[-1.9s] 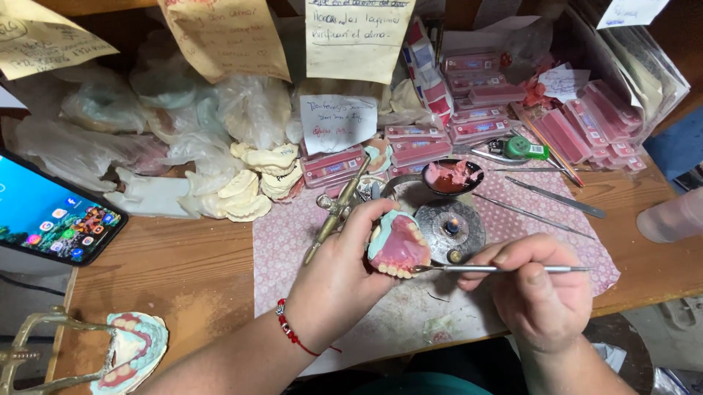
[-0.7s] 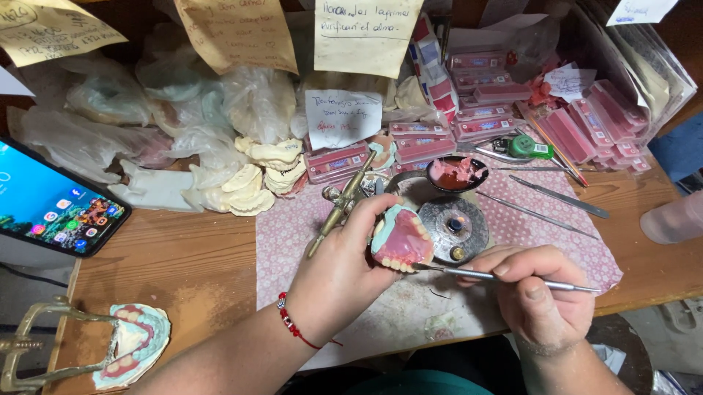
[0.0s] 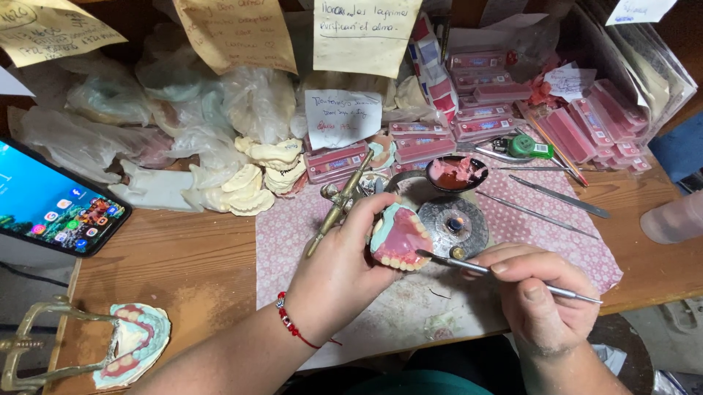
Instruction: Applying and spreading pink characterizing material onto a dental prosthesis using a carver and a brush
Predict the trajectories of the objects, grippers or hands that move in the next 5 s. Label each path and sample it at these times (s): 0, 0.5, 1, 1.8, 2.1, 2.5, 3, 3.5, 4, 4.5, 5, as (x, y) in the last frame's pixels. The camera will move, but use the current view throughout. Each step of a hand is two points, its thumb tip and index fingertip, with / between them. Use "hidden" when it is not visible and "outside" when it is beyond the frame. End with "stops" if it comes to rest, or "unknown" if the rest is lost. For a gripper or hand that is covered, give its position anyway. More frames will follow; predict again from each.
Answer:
upper denture model on brass articulator: (395, 237) (396, 236) (395, 237) (398, 239) (399, 238) (401, 237) (401, 239) (429, 280) (522, 276) (477, 320) (415, 232)
metal wax carver: (505, 276) (507, 288) (506, 291) (510, 270) (514, 286) (550, 221) (556, 224) (502, 264) (606, 249) (524, 262) (546, 254)
left hand: (404, 263)/(396, 199) (406, 265)/(395, 200) (406, 264)/(395, 200) (406, 269)/(399, 203) (405, 270)/(398, 201) (409, 271)/(401, 203) (414, 275)/(401, 205) (408, 300)/(434, 232) (461, 345)/(455, 332) (468, 375)/(501, 262) (419, 281)/(401, 171)
right hand: (528, 289)/(500, 274) (527, 304)/(496, 285) (523, 309)/(491, 289) (534, 281)/(506, 267) (541, 304)/(505, 282) (554, 216)/(539, 209) (568, 225)/(558, 216) (424, 340)/(488, 295) (503, 330)/(594, 278) (486, 361)/(520, 290) (542, 262)/(519, 221)

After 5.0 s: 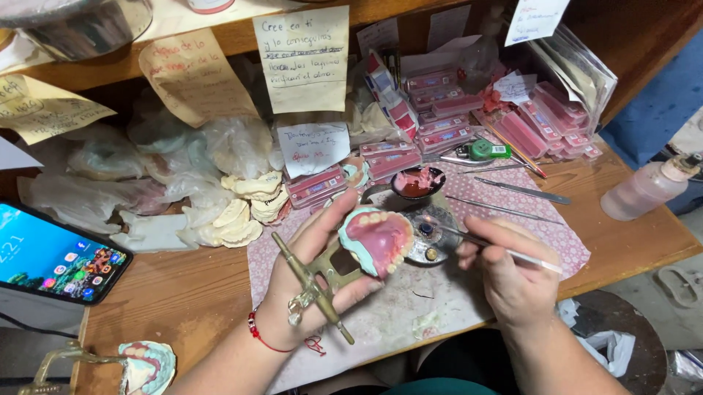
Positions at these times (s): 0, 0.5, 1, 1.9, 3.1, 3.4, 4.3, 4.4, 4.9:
upper denture model on brass articulator: (369, 244) (379, 246) (384, 255) (380, 254) stops
metal wax carver: (494, 248) (488, 222) (488, 222) (491, 222) (492, 223) (499, 234) (470, 250) stops
left hand: (377, 285)/(351, 193) (383, 280)/(367, 209) (391, 285)/(377, 210) (395, 297)/(379, 223) (389, 295)/(377, 225) stops
right hand: (489, 255)/(470, 222) (498, 210)/(476, 216) (499, 211)/(477, 215) (502, 210)/(481, 216) (509, 210)/(482, 217) (518, 229)/(494, 232) (489, 250)/(468, 250) stops

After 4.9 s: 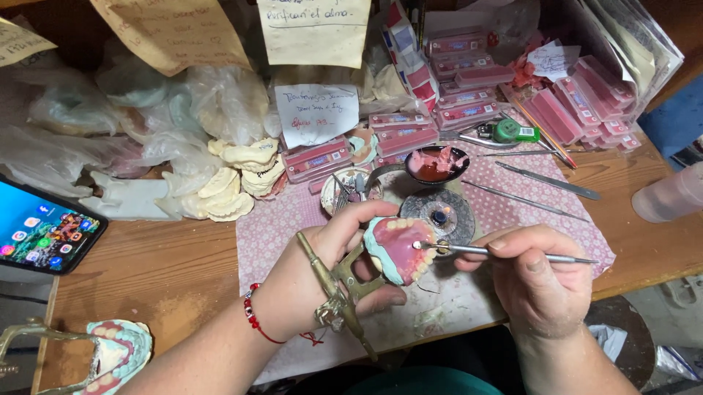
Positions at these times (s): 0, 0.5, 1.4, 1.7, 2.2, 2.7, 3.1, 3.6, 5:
upper denture model on brass articulator: (391, 250) (394, 249) (390, 249) (391, 249) (392, 248) (387, 244) (383, 237) stops
metal wax carver: (504, 253) (500, 252) (501, 256) (506, 261) (507, 264) (540, 219) (516, 196) (512, 244) (500, 267)
left hand: (402, 298)/(393, 216) (403, 303)/(395, 216) (401, 300)/(391, 215) (401, 297)/(390, 213) (401, 296)/(390, 215) (401, 293)/(385, 213) (398, 287)/(379, 208) stops
right hand: (525, 257)/(497, 249) (519, 258)/(491, 250) (525, 266)/(493, 254) (526, 270)/(496, 258) (529, 275)/(497, 263) (551, 219)/(526, 209) (522, 188)/(500, 183) (534, 251)/(504, 238) (516, 281)/(489, 265)

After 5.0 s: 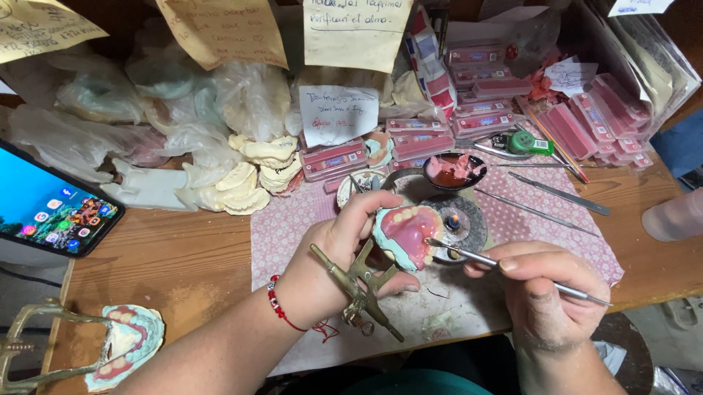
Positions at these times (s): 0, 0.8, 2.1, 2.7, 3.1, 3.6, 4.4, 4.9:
metal wax carver: (517, 272) (516, 269) (537, 228) (522, 254) (518, 264) (517, 259) (505, 265) (510, 278)
right hand: (534, 286)/(506, 270) (537, 285)/(507, 267) (561, 229)/(529, 219) (540, 260)/(514, 247) (539, 278)/(512, 265) (537, 273)/(509, 254) (525, 282)/(494, 261) (532, 295)/(502, 275)

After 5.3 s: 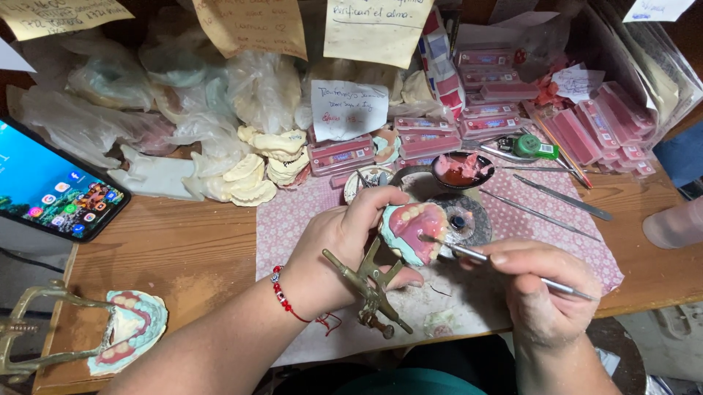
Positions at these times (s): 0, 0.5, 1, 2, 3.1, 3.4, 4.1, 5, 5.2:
upper denture model on brass articulator: (406, 234) (405, 229) (401, 226) (403, 229) (399, 221) (399, 220) (400, 222) (402, 223) (407, 228)
metal wax carver: (507, 267) (544, 236) (539, 206) (504, 262) (545, 226) (545, 226) (547, 228) (548, 227) (552, 239)
left hand: (414, 286)/(402, 202) (413, 281)/(398, 202) (413, 277)/(393, 196) (413, 281)/(395, 199) (417, 272)/(399, 187) (417, 272)/(399, 186) (418, 274)/(400, 188) (420, 277)/(402, 189) (424, 282)/(407, 193)
right hand: (522, 284)/(495, 264) (563, 241)/(541, 231) (553, 201)/(531, 197) (517, 277)/(491, 259) (557, 213)/(537, 219) (557, 215)/(537, 221) (557, 214)/(538, 222) (559, 215)/(538, 222) (570, 233)/(545, 234)

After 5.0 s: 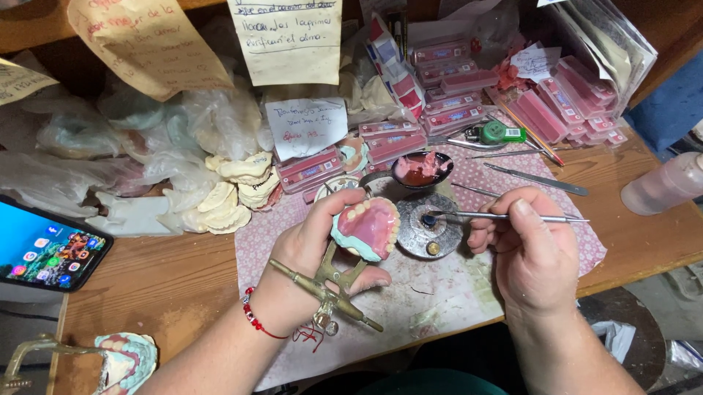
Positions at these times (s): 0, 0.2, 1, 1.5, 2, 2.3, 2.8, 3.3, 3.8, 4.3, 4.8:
metal wax carver: (507, 216) (507, 229) (475, 266) (477, 267) (475, 257) (475, 257) (499, 192) (494, 231) (465, 269) (457, 274) (455, 269)
right hand: (515, 203)/(498, 211) (523, 221)/(501, 225) (488, 279)/(458, 264) (493, 283)/(465, 267) (489, 270)/(463, 252) (489, 268)/(463, 254) (505, 183)/(480, 181) (512, 232)/(481, 220) (478, 285)/(450, 265) (472, 290)/(445, 267) (465, 282)/(439, 264)

